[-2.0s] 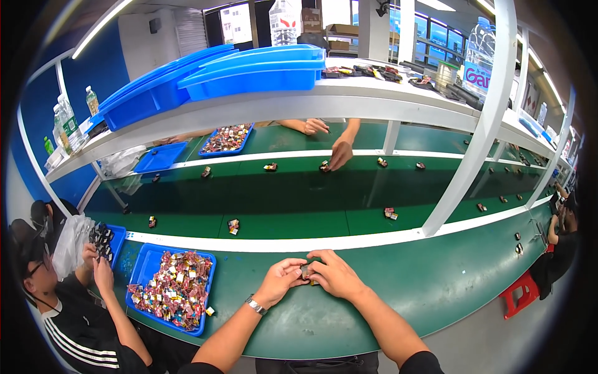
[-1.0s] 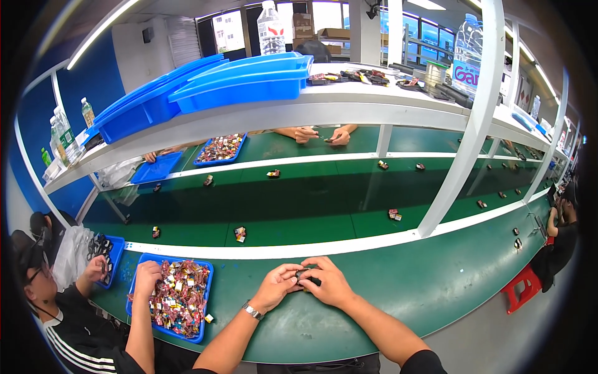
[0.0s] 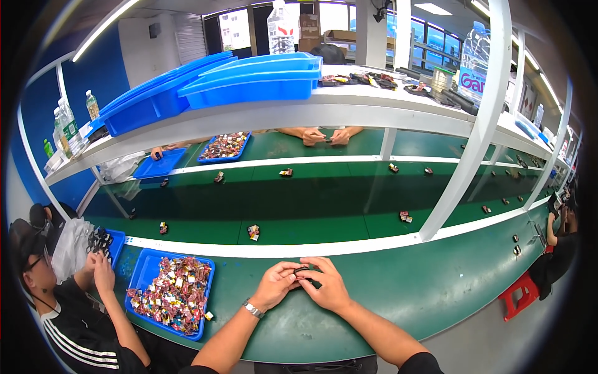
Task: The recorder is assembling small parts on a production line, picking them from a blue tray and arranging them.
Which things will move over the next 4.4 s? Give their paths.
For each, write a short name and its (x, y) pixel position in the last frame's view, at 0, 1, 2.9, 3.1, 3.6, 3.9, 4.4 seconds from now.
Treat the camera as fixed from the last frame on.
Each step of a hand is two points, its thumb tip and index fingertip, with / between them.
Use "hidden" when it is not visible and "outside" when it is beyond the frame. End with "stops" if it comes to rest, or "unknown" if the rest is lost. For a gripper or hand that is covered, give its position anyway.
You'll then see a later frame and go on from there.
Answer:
small black housing with wired circuit board: (301, 274) (298, 269) (300, 275) (302, 275) (304, 278) (312, 259) (352, 218)
small black housing with wired circuit board: (253, 232) (253, 232) (253, 232) (253, 232) (253, 232) (253, 232) (302, 228)
left hand: (294, 275)/(298, 266) (291, 272)/(296, 265) (294, 273)/(299, 265) (293, 273)/(297, 265) (296, 274)/(298, 267) (292, 271)/(293, 262) (366, 337)/(373, 341)
right hand: (303, 281)/(300, 274) (303, 281)/(296, 273) (309, 276)/(303, 272) (306, 276)/(303, 270) (302, 275)/(304, 268) (322, 255)/(323, 249) (314, 228)/(328, 216)

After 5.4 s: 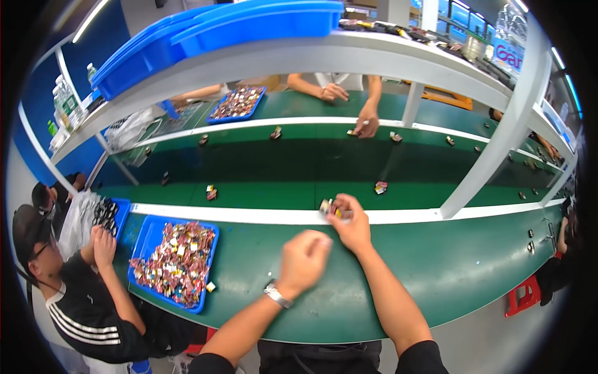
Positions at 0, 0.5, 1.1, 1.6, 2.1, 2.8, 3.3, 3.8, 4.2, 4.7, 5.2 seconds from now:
small black housing with wired circuit board: (332, 209) (293, 249) (313, 244) (316, 245) (317, 245) (324, 245) (326, 246) (323, 245) (326, 242) (326, 244) (320, 242)
left hand: (328, 244)/(328, 244) (308, 236)/(321, 239) (313, 241)/(321, 235) (312, 244)/(320, 238) (316, 249)/(322, 238) (312, 247)/(318, 239) (310, 245)/(316, 238) (308, 244)/(313, 237) (305, 244)/(309, 236) stops
right hand: (326, 218)/(336, 199) (324, 255)/(323, 243) (325, 246)/(328, 238) (328, 254)/(324, 248) (324, 251)/(323, 245) (320, 253)/(317, 247) (318, 253)/(316, 248) (315, 253)/(312, 245) stops

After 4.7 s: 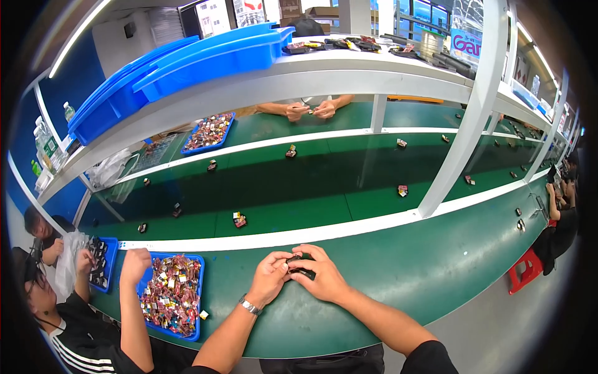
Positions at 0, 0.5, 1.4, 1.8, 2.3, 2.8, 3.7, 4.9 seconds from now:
small black housing with wired circuit board: (298, 265) (292, 263) (289, 267) (291, 268) (292, 271) (293, 269) (295, 269) (388, 205)
small black housing with wired circuit board: (239, 220) (239, 220) (239, 220) (239, 220) (239, 220) (239, 220) (239, 220) (291, 222)
right hand: (295, 275)/(292, 265) (297, 272)/(291, 263) (299, 266)/(296, 260) (304, 268)/(299, 263) (301, 268)/(299, 262) (304, 261)/(304, 255) (301, 264)/(303, 257) (299, 220)/(315, 203)

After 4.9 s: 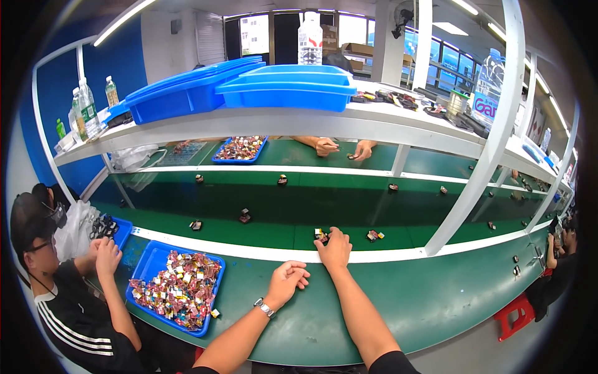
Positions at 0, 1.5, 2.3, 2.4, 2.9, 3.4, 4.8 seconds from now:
small black housing with wired circuit board: (322, 237) (316, 277) (320, 283) (321, 283) (325, 288) (327, 282) (322, 278)
left hand: (301, 268)/(304, 265) (306, 275)/(311, 265) (309, 280)/(315, 269) (310, 280)/(315, 269) (310, 282)/(315, 273) (307, 279)/(311, 271) (305, 275)/(310, 270)
right hand: (317, 242)/(333, 229) (317, 281)/(313, 271) (318, 282)/(318, 278) (318, 282)/(317, 278) (316, 287)/(314, 283) (314, 285)/(314, 282) (312, 283)/(310, 276)

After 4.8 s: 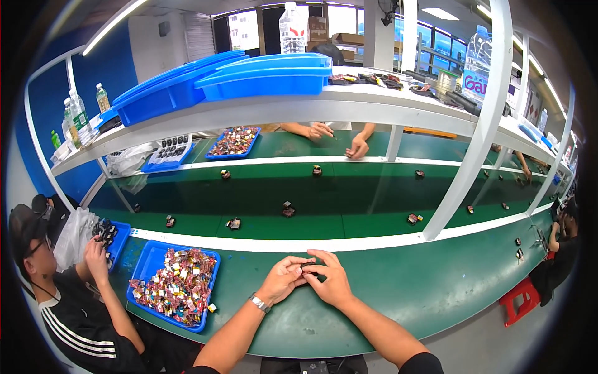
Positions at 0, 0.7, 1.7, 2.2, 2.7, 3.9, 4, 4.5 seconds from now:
small black housing with wired circuit board: (308, 268) (301, 270) (300, 270) (307, 270) (310, 270) (368, 224) (363, 218) (385, 226)
small black housing with wired circuit board: (288, 209) (288, 209) (288, 209) (288, 209) (288, 209) (288, 209) (288, 209) (316, 213)
left hand: (300, 267)/(306, 262) (300, 265)/(305, 259) (301, 265)/(306, 259) (303, 266)/(306, 260) (305, 269)/(307, 262) (292, 260)/(295, 255) (293, 260)/(297, 256) (296, 260)/(300, 256)
right hand: (308, 275)/(305, 268) (311, 271)/(308, 266) (311, 271)/(309, 266) (311, 267)/(311, 259) (311, 268)/(311, 260) (372, 223)/(374, 220) (368, 220)/(372, 217) (342, 217)/(354, 209)

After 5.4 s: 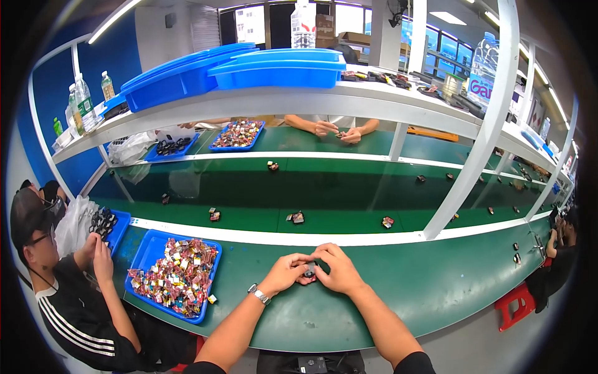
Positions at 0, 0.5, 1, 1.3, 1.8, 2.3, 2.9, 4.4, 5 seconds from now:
small black housing with wired circuit board: (309, 271) (308, 270) (314, 265) (312, 265) (315, 266) (316, 268) (318, 262) stops
right hand: (318, 269)/(313, 260) (314, 280)/(314, 275) (315, 272)/(316, 266) (314, 275)/(313, 268) (314, 269)/(312, 266) stops

